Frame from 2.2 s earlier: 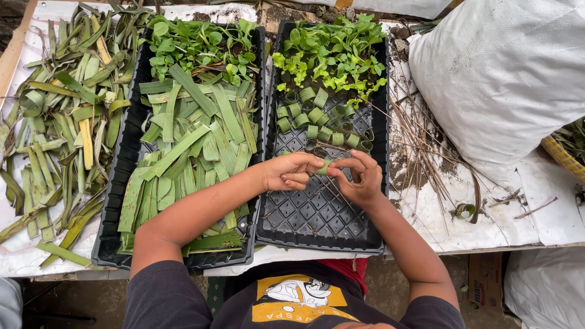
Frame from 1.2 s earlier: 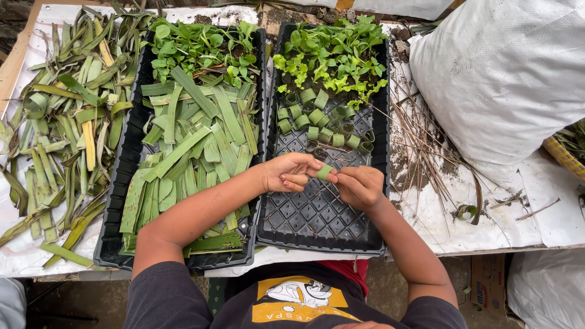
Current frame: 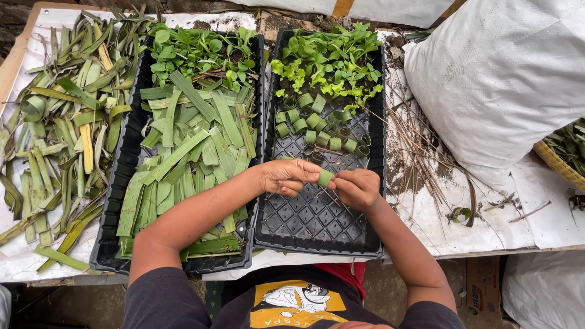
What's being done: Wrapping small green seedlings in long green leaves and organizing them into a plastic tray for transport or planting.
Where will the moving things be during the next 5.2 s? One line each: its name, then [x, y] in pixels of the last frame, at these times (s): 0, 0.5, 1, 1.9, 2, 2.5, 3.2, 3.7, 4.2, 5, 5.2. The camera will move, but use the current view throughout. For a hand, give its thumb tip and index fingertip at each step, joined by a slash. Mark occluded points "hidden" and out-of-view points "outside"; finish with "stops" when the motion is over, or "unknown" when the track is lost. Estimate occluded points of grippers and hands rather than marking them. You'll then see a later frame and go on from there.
small rolled green leaf ring: [324, 178] [343, 159] [330, 164] [332, 158] [331, 156] [328, 158] [326, 165] [326, 161] [327, 162] [323, 158] [319, 154]
left hand: [319, 177]/[334, 171] [320, 156]/[327, 143] [321, 161]/[328, 154] [322, 162]/[328, 156] [323, 162]/[330, 159] [324, 161]/[329, 160] [323, 161]/[327, 166] [321, 160]/[332, 162] [326, 164]/[331, 161] [320, 158]/[329, 160] [317, 153]/[325, 153]
right hand: [335, 178]/[332, 183] [342, 160]/[341, 164] [330, 166]/[332, 168] [333, 161]/[333, 164] [332, 160]/[334, 162] [327, 165]/[333, 154] [327, 167]/[327, 156] [331, 161]/[329, 154] [333, 160]/[330, 156] [345, 159]/[341, 144] [349, 163]/[351, 149]

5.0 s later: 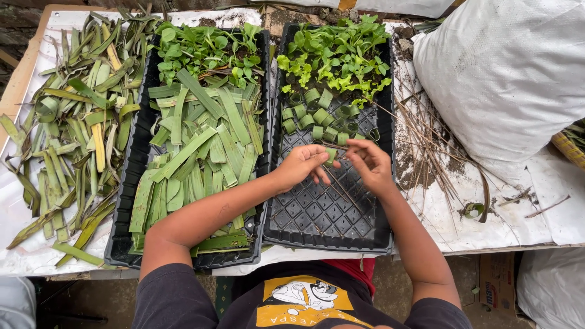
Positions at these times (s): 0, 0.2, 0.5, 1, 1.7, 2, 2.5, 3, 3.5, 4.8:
small rolled green leaf ring: [330, 154] [326, 150] [323, 149] [320, 141] [316, 132] [319, 136] [321, 140] [324, 142] stops
left hand: [326, 155]/[336, 156] [323, 149]/[332, 149] [321, 147]/[328, 147] [318, 142]/[325, 140] [316, 141]/[323, 138] [316, 141]/[324, 137] [320, 145]/[325, 136] stops
right hand: [352, 155]/[348, 140] [356, 159]/[358, 145] [350, 168]/[346, 133] [351, 149]/[346, 124] [336, 143]/[321, 139] [331, 146]/[328, 137] [335, 141]/[333, 134] [336, 142]/[335, 143] [331, 146]/[333, 147] [340, 144]/[345, 144]

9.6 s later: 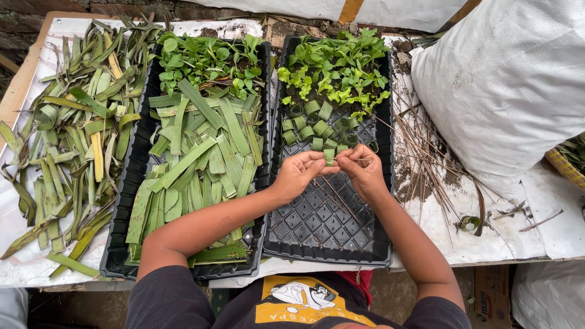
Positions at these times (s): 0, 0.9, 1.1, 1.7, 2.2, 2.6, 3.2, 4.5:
small rolled green leaf ring: [329, 156] [326, 158] [325, 156] [320, 148] [327, 150] [325, 152] [335, 153] [349, 196]
thin brown stick: [357, 160] [352, 165] [353, 163] hidden hidden hidden hidden [349, 144]
bunch of flat green leaf strips: [197, 150] [197, 150] [197, 150] [197, 150] [197, 150] [197, 150] [197, 150] [176, 121]
left hand: [323, 160]/[329, 154] [325, 163]/[327, 159] [321, 157]/[325, 153] [313, 151]/[321, 145] [321, 157]/[327, 148] [323, 158]/[330, 151] [326, 161]/[329, 155] [175, 138]/[176, 136]
right hand: [343, 158]/[352, 158] [330, 162]/[346, 164] [333, 160]/[348, 157] [345, 153]/[337, 148] [332, 157]/[332, 150] [330, 160]/[330, 153] [331, 161]/[335, 158] [357, 142]/[344, 141]

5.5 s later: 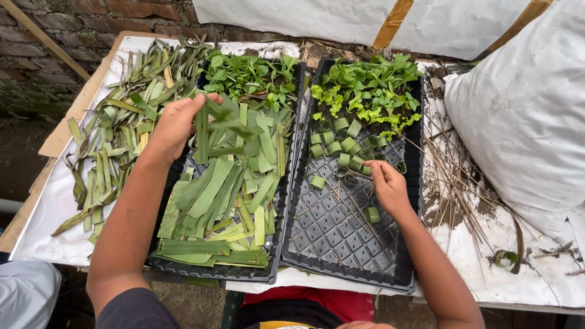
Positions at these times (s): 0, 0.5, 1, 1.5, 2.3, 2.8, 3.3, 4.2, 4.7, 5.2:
green leaf strip: [202, 130] [239, 111] [344, 181] [361, 166] [349, 176] [348, 186] [359, 183] [353, 187] [355, 181] [360, 176]
thin brown stick: [362, 164] [358, 164] [368, 173] [379, 183] [371, 178] [366, 175] [364, 174] [355, 171] [356, 171] hidden
bunch of flat green leaf strips: [229, 123] [241, 134] stops
left hand: [207, 93]/[215, 106] [245, 127]/[258, 124] [350, 208]/[366, 180] [352, 178]/[354, 153] [348, 176]/[358, 165] [344, 171]/[356, 163] [345, 183]/[357, 169] [345, 183]/[343, 195] [352, 193]/[352, 190] [356, 184]/[361, 167]
right hand: [376, 165]/[364, 163] [370, 165]/[360, 163] [362, 166]/[356, 160] [377, 160]/[371, 151] [352, 187]/[350, 191] [353, 189]/[354, 202] [365, 180]/[365, 193] [352, 180]/[356, 184] [356, 175]/[359, 182] [365, 172]/[363, 178]

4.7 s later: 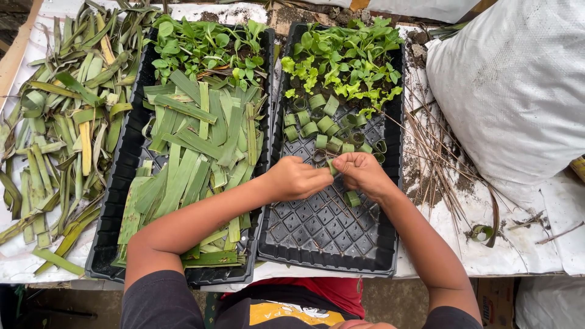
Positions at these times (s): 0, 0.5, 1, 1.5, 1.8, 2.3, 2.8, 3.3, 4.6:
left hand: [328, 182]/[329, 179] [333, 171]/[338, 152] [328, 167]/[334, 155] [322, 166]/[333, 155] [320, 163]/[328, 151] [320, 165]/[326, 151] [321, 170]/[330, 160] [326, 170]/[330, 156] [323, 161]/[325, 163]
right hand: [333, 160]/[335, 168] [342, 157]/[340, 162] [337, 160]/[334, 168] [333, 161]/[331, 170] [327, 166]/[330, 167] [326, 173]/[332, 166] [325, 174]/[332, 170] [332, 165]/[337, 166] [351, 156]/[342, 165]

